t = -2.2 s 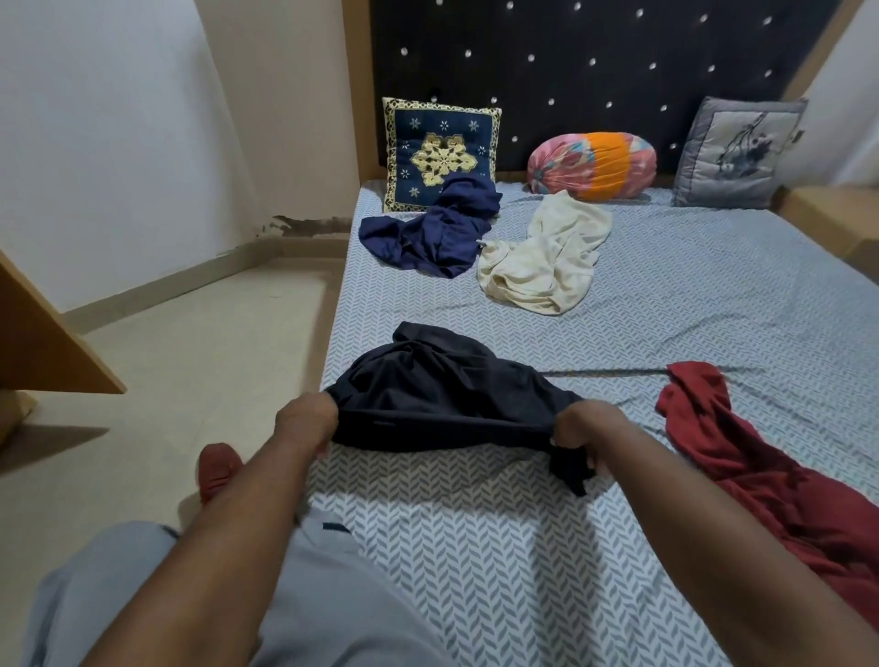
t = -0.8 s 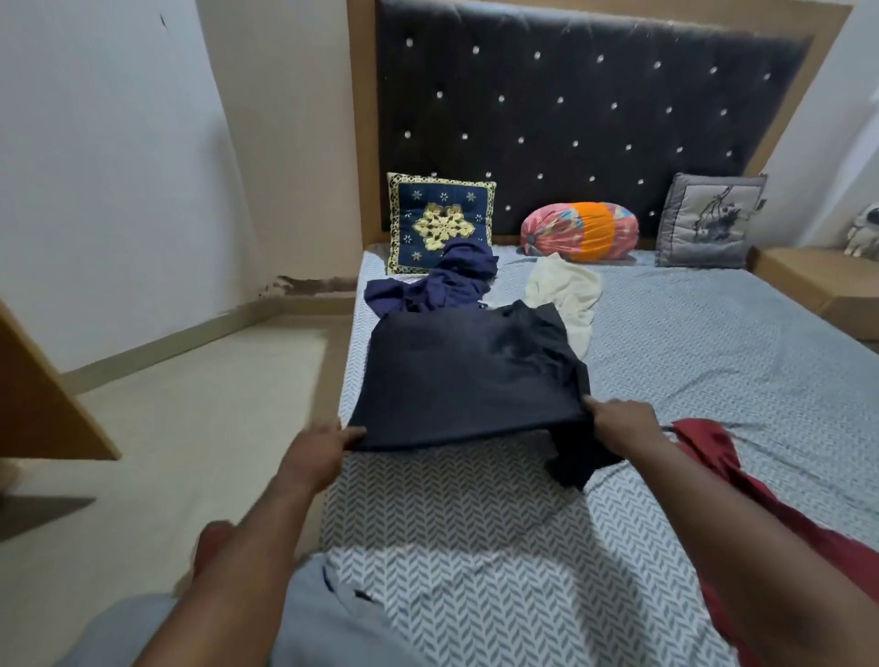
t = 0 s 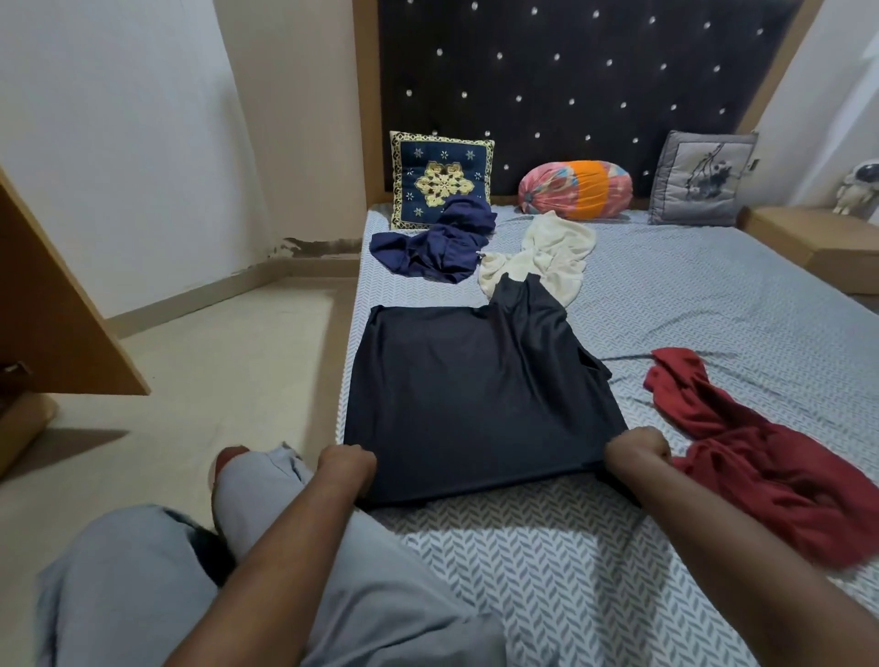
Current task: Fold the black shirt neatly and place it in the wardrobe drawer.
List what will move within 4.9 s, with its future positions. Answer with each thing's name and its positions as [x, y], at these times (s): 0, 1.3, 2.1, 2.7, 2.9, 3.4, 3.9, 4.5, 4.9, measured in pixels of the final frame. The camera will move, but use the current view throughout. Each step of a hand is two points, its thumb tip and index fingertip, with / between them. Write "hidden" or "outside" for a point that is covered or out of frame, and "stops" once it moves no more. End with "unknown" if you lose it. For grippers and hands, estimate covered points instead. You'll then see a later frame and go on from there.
black polo shirt: [478, 396] [486, 396] [489, 399] [494, 395] [494, 399] [500, 392] [495, 396] [494, 413] [492, 407]
left hand: [360, 485]/[362, 467] [469, 453]/[457, 420] [474, 421]/[495, 357] [475, 423]/[488, 362] [474, 424]/[485, 372] [482, 431]/[486, 398] [457, 527]/[450, 476] [376, 518]/[383, 495] [385, 498]/[381, 480]
right hand: [632, 461]/[632, 457] [633, 442]/[637, 456] [586, 353]/[592, 371] [649, 367]/[666, 390] [639, 390]/[642, 404] [649, 424]/[647, 438] [637, 504]/[657, 505] [596, 529]/[614, 516] [568, 471]/[577, 469]

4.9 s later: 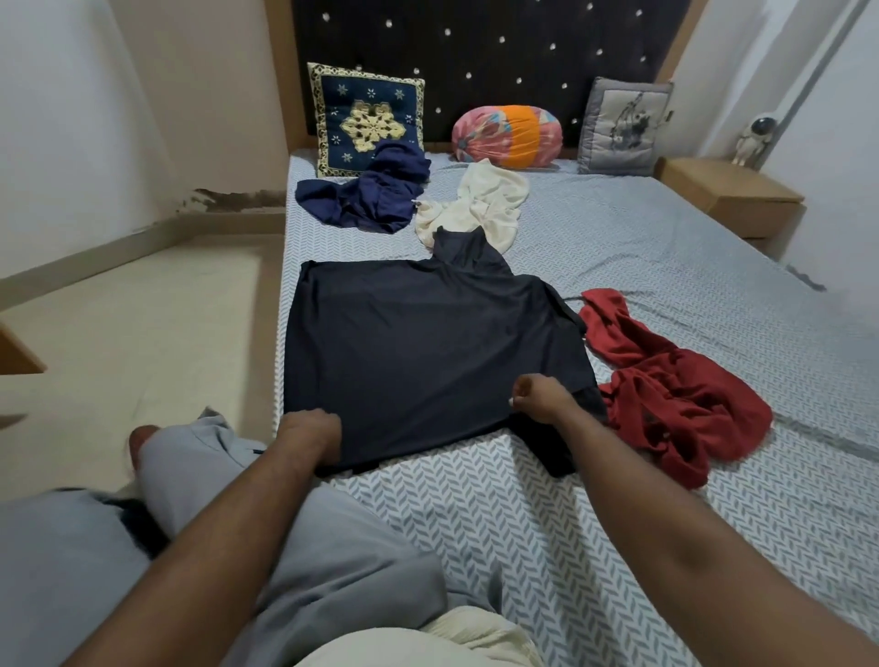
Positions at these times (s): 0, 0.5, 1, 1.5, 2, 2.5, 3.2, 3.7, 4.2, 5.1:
black polo shirt: [437, 352] [429, 336] [414, 333] [416, 333] [414, 333] [416, 339] [411, 334] [431, 333] [429, 344] [430, 347]
left hand: [334, 448]/[328, 432] [317, 334]/[316, 328] [322, 262]/[312, 268] [308, 252]/[305, 253] [314, 254]/[302, 260] [292, 262]/[295, 268] [284, 260]/[293, 258] [381, 282]/[376, 265] [398, 304]/[396, 263] [400, 304]/[393, 262]
right hand: [511, 407]/[519, 405] [399, 319]/[400, 318] [377, 279]/[375, 258] [377, 282]/[374, 260] [378, 280]/[374, 261] [379, 282]/[374, 262] [381, 284]/[375, 263] [411, 266]/[408, 257] [487, 260]/[498, 265] [528, 263]/[526, 258]

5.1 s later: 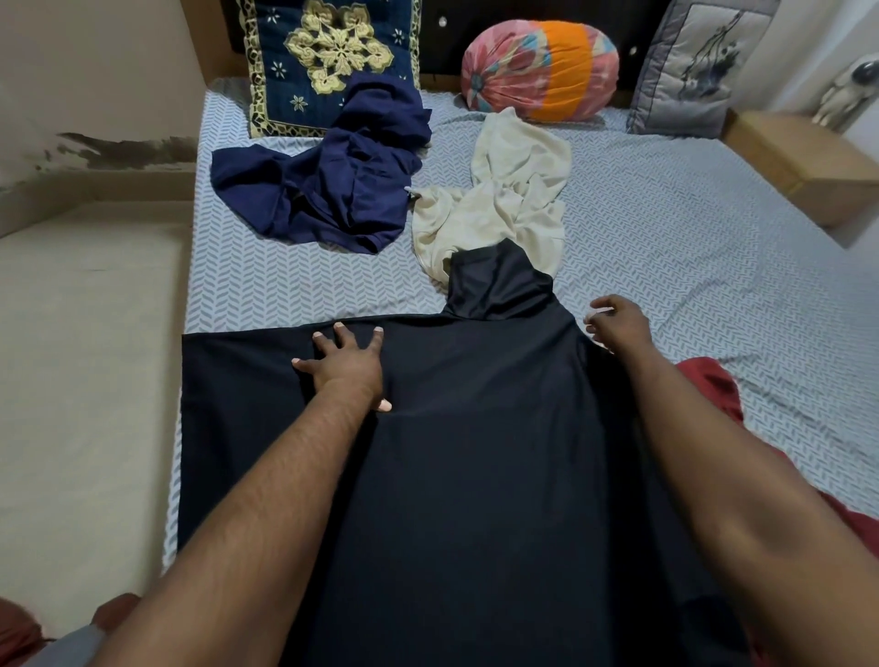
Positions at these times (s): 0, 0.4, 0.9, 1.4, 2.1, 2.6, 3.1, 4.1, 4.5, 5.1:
black polo shirt: [439, 474] [451, 501] [472, 551] [483, 638] [488, 611] [469, 531] [451, 473] [443, 454] stops
left hand: [390, 405]/[375, 323] [426, 480]/[428, 434] outside outside outside outside/[178, 651] [167, 573]/[164, 539] [432, 588]/[417, 487] [431, 590]/[413, 481] [433, 587]/[411, 478]
right hand: [592, 323]/[590, 312] [632, 439]/[619, 421] [695, 601]/[701, 571] outside outside [554, 534]/[551, 518] [507, 474]/[512, 452] [692, 366]/[693, 337] [671, 472]/[663, 460] [532, 410]/[528, 398]

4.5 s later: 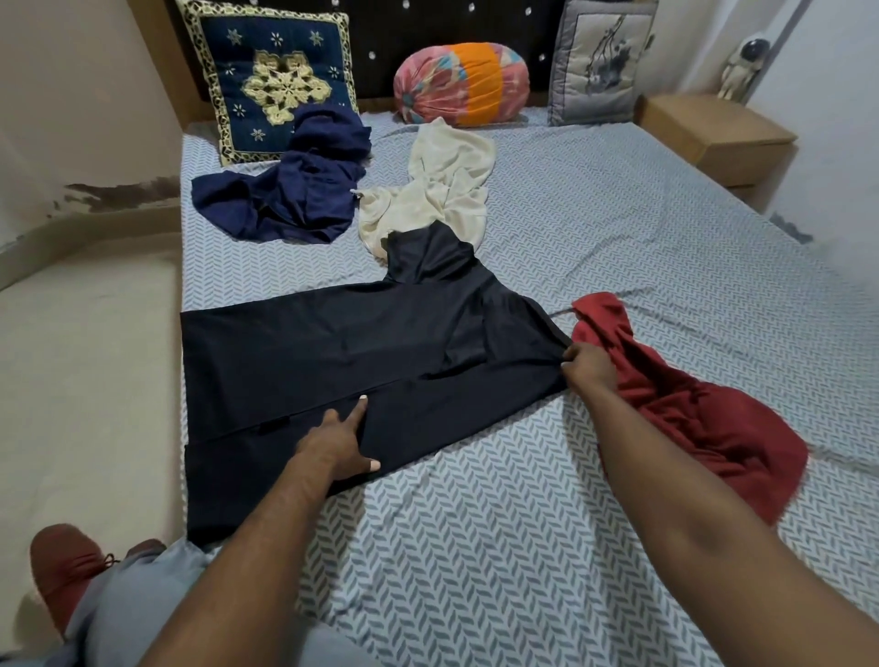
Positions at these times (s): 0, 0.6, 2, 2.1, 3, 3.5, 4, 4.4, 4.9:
black polo shirt: [378, 371] [380, 374] [374, 376] [377, 376] [395, 388] [391, 386] [385, 391] [383, 396] [382, 399]
left hand: [379, 464]/[362, 394] [379, 462]/[360, 392] [187, 311]/[192, 305] [183, 327]/[193, 324] [225, 426]/[219, 407] [357, 388]/[325, 353] stops
right hand: [564, 371]/[559, 364] [451, 337]/[450, 330] [394, 277]/[394, 273] [402, 287]/[401, 281] [420, 350]/[432, 342] [416, 310]/[424, 291] [520, 343]/[537, 348] [476, 284]/[491, 289] [518, 301]/[530, 289]

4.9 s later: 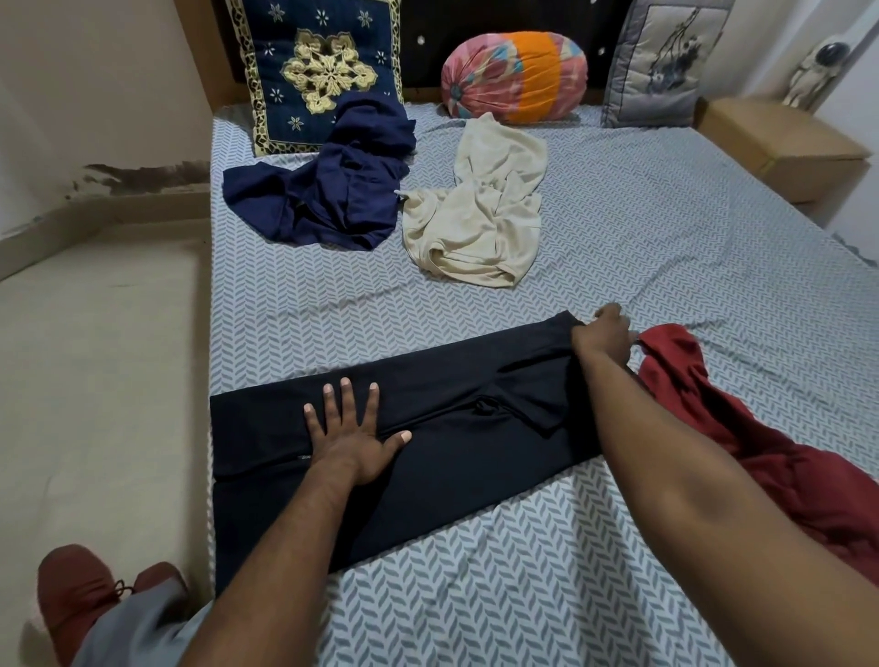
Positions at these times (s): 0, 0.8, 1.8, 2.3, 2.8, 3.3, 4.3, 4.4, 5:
black polo shirt: [429, 437] [437, 434] [453, 436] [458, 438] [480, 427] [479, 428] [373, 470] [386, 465] [422, 444]
left hand: [409, 430]/[371, 384] [386, 440]/[361, 393] [239, 540]/[235, 529] [281, 516]/[280, 500] [345, 530]/[322, 464] [346, 523]/[341, 501] [106, 580]/[129, 534] [176, 583]/[194, 547] [356, 517]/[335, 467]
right hand: [584, 332]/[597, 319] [532, 373]/[526, 348] [226, 463]/[262, 429] [228, 442]/[255, 415] [322, 409]/[342, 386] [336, 422]/[337, 404] [120, 472]/[133, 438] [172, 479]/[183, 417] [470, 405]/[444, 359]

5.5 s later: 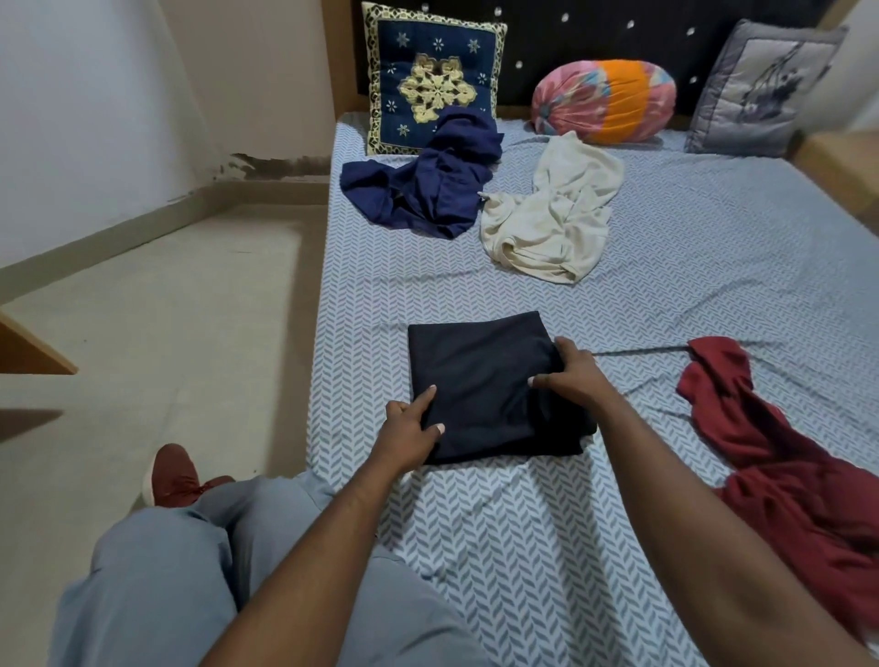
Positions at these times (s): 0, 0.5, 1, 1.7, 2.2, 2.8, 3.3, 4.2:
black polo shirt: [492, 391] [493, 391] [406, 411] [400, 408] [430, 363] [490, 482] [465, 453] [465, 451]
left hand: [441, 424]/[430, 385] [436, 440]/[434, 401] [292, 421]/[313, 393] [434, 519]/[431, 473] [373, 391]/[373, 366] [371, 420]/[381, 425] [391, 376]/[369, 359] [392, 438]/[381, 434]
right hand: [535, 383]/[552, 341] [576, 422]/[585, 400] [514, 386]/[498, 376] [490, 374]/[466, 369] [519, 317]/[506, 308] [606, 388]/[595, 389] [545, 366]/[553, 355] [516, 384]/[519, 382]

